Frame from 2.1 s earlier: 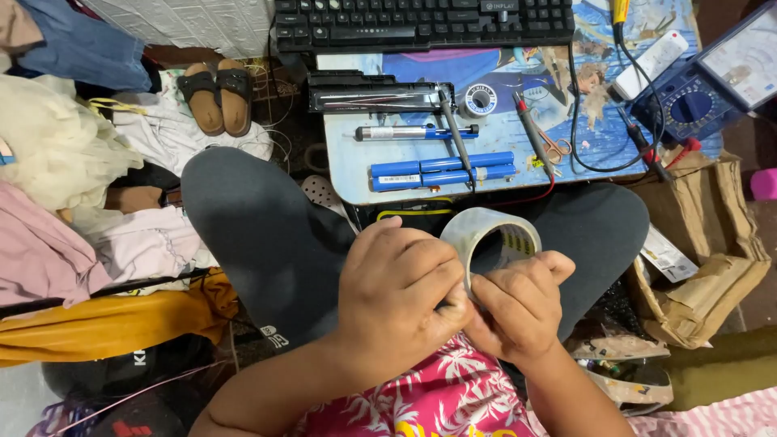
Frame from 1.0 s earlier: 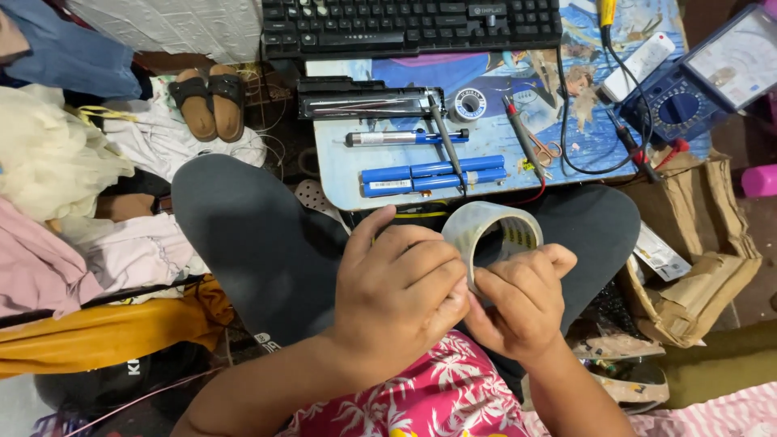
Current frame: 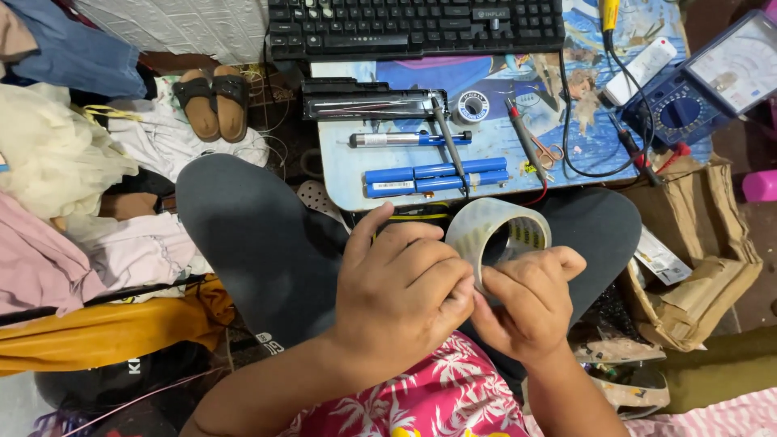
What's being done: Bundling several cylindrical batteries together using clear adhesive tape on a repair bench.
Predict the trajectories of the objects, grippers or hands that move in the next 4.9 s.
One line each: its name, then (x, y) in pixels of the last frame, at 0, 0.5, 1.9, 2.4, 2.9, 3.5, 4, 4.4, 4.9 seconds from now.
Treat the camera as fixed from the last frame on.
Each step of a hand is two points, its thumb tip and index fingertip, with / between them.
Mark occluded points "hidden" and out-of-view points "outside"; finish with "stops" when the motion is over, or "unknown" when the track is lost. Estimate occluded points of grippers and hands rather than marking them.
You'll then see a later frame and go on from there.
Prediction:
roll of clear adhesive tape: (498, 238) (499, 240) (473, 243) (462, 269) (459, 287) (462, 291) (465, 289) (452, 324) (448, 315)
left hand: (467, 263)/(460, 276) (457, 262)/(464, 250) (471, 286)/(471, 280) (452, 260)/(445, 218) (449, 269)/(437, 223) (448, 285)/(449, 245) (484, 322)/(447, 252) (461, 302)/(455, 290) (450, 291)/(455, 288)
right hand: (475, 291)/(482, 276) (482, 288)/(494, 278) (477, 289)/(479, 279) (466, 293)/(469, 292) (478, 272)/(482, 281) (498, 249)/(497, 255) (534, 246)/(535, 247) (493, 276)/(493, 277) (575, 183)/(564, 171)

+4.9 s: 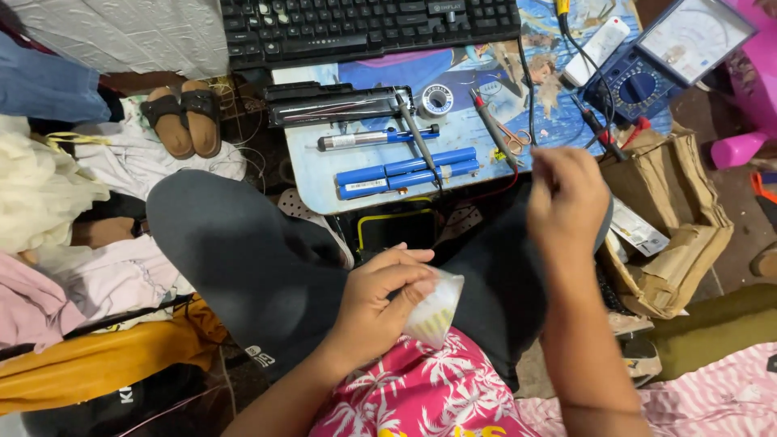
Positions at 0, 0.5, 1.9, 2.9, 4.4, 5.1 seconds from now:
roll of clear adhesive tape: (431, 307) (442, 316) (408, 276) (432, 280) (426, 300) (429, 273)
small copper-colored scissors: (511, 137) (513, 132) (463, 266) (473, 260) (518, 137) (519, 143)
left hand: (431, 282)/(436, 280) (446, 292)/(452, 292) (416, 233)/(424, 232) (442, 231)/(450, 227) (432, 239)/(446, 235) (404, 237)/(429, 235)
right hand: (543, 164)/(532, 153) (528, 141)/(531, 148) (478, 301)/(466, 271) (491, 291)/(477, 270) (548, 141)/(524, 115) (423, 297)/(422, 289)

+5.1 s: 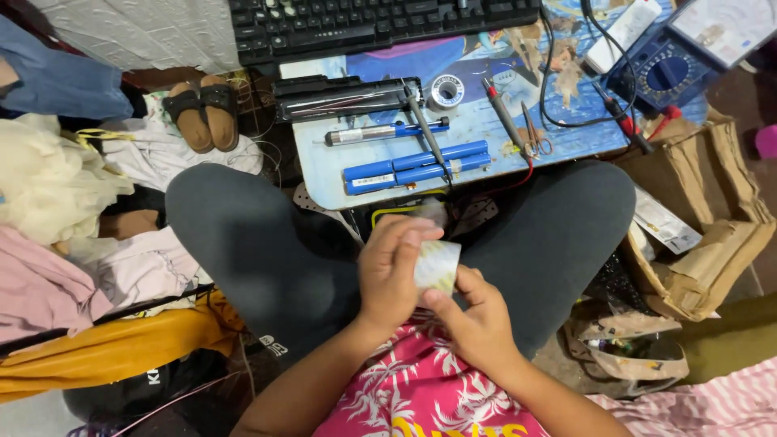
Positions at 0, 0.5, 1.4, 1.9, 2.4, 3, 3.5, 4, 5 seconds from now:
roll of clear adhesive tape: (436, 269) (460, 270) (460, 271) (449, 269) (429, 284) (423, 289) (416, 303) (425, 313) (426, 309)
left hand: (410, 233)/(437, 231) (381, 266)/(383, 249) (383, 256)/(366, 283) (437, 270)/(435, 256) (397, 236)/(406, 248) (402, 242)/(407, 246) (405, 285)/(404, 290) (414, 281)/(418, 292) (431, 265)/(436, 269)
right hand: (431, 293)/(430, 285) (464, 273)/(458, 279) (463, 275)/(468, 283) (444, 285)/(454, 294) (438, 311)/(446, 313) (425, 324)/(441, 323) (450, 332)/(444, 327) (419, 297)/(411, 282) (491, 251)/(497, 248)

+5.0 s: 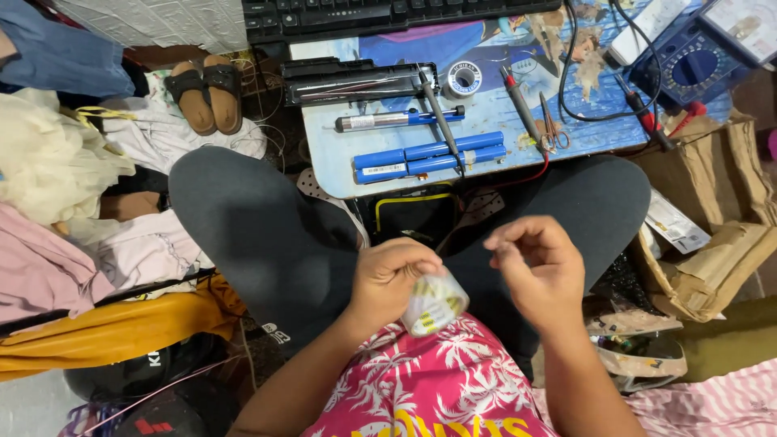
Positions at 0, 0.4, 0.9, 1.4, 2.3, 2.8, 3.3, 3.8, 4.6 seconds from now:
roll of clear adhesive tape: (433, 303) (424, 306) (405, 321) (402, 322) (408, 320) (426, 334) (422, 329) (425, 333) (432, 334)
small copper-colored scissors: (550, 126) (550, 126) (550, 126) (550, 126) (550, 126) (550, 126) (549, 130) (552, 142) (551, 167)
left hand: (439, 259)/(444, 264) (429, 255)/(434, 247) (413, 293)/(418, 280) (404, 281)/(410, 283) (408, 294)/(413, 291) (429, 302)/(440, 296) (414, 302)/(431, 288) (442, 309)/(445, 290) (446, 322)/(448, 284)
right hand: (500, 245)/(506, 242) (446, 287)/(441, 269) (433, 283)/(431, 282) (407, 323)/(414, 268) (421, 285)/(435, 268) (551, 171)/(551, 166) (572, 160)/(542, 134) (557, 160)/(558, 140) (539, 186)/(541, 164)

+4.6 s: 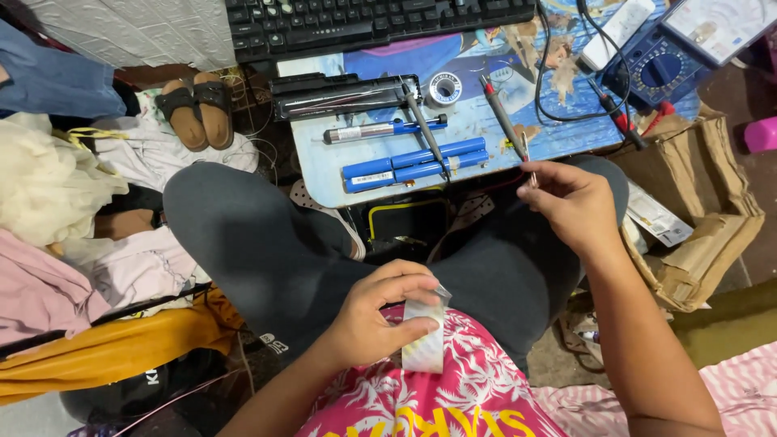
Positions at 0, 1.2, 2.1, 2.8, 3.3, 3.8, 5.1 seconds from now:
small copper-colored scissors: (531, 170) (469, 314) (450, 303) (448, 295) (448, 295) (454, 297) (449, 308)
left hand: (436, 324)/(437, 287) (440, 327)/(444, 280) (444, 326)/(445, 268) (439, 327)/(422, 259) (441, 326)/(430, 259) (444, 325)/(439, 318) (420, 319)/(430, 298)
right hand: (521, 189)/(522, 167) (485, 334)/(463, 310) (465, 319)/(455, 306) (450, 316)/(449, 294) (447, 310)/(456, 273) (452, 307)/(466, 270) (447, 333)/(452, 279)

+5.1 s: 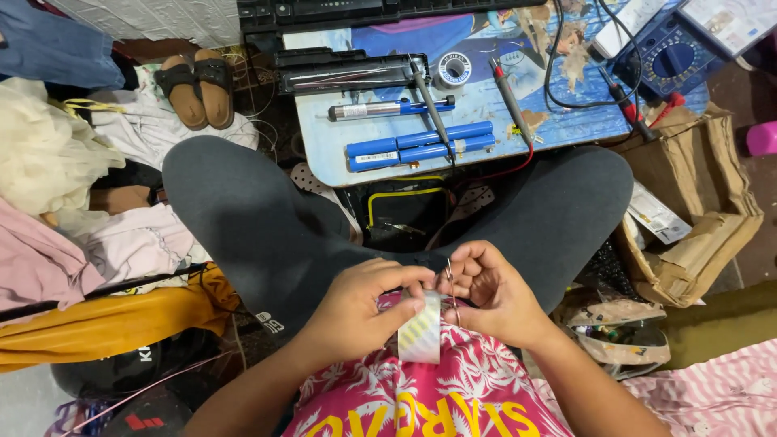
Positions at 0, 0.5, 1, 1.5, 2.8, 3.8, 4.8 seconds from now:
roll of clear adhesive tape: (420, 329) (416, 355) (420, 354) (425, 350) (428, 352) (431, 352) (418, 337)
small copper-colored scissors: (452, 290) (451, 322) (483, 323) (479, 317) (464, 317) (461, 304) (539, 111)
left hand: (421, 301)/(432, 280) (418, 316)/(427, 277) (420, 295)/(429, 253) (430, 290)/(435, 255) (433, 286)/(438, 259) (434, 276)/(439, 245) (414, 265)/(412, 236)
right hand: (447, 317)/(454, 264) (450, 348)/(453, 288) (486, 355)/(480, 321) (499, 350)/(491, 323) (481, 339)/(470, 318) (475, 334)/(464, 300) (574, 138)/(561, 123)

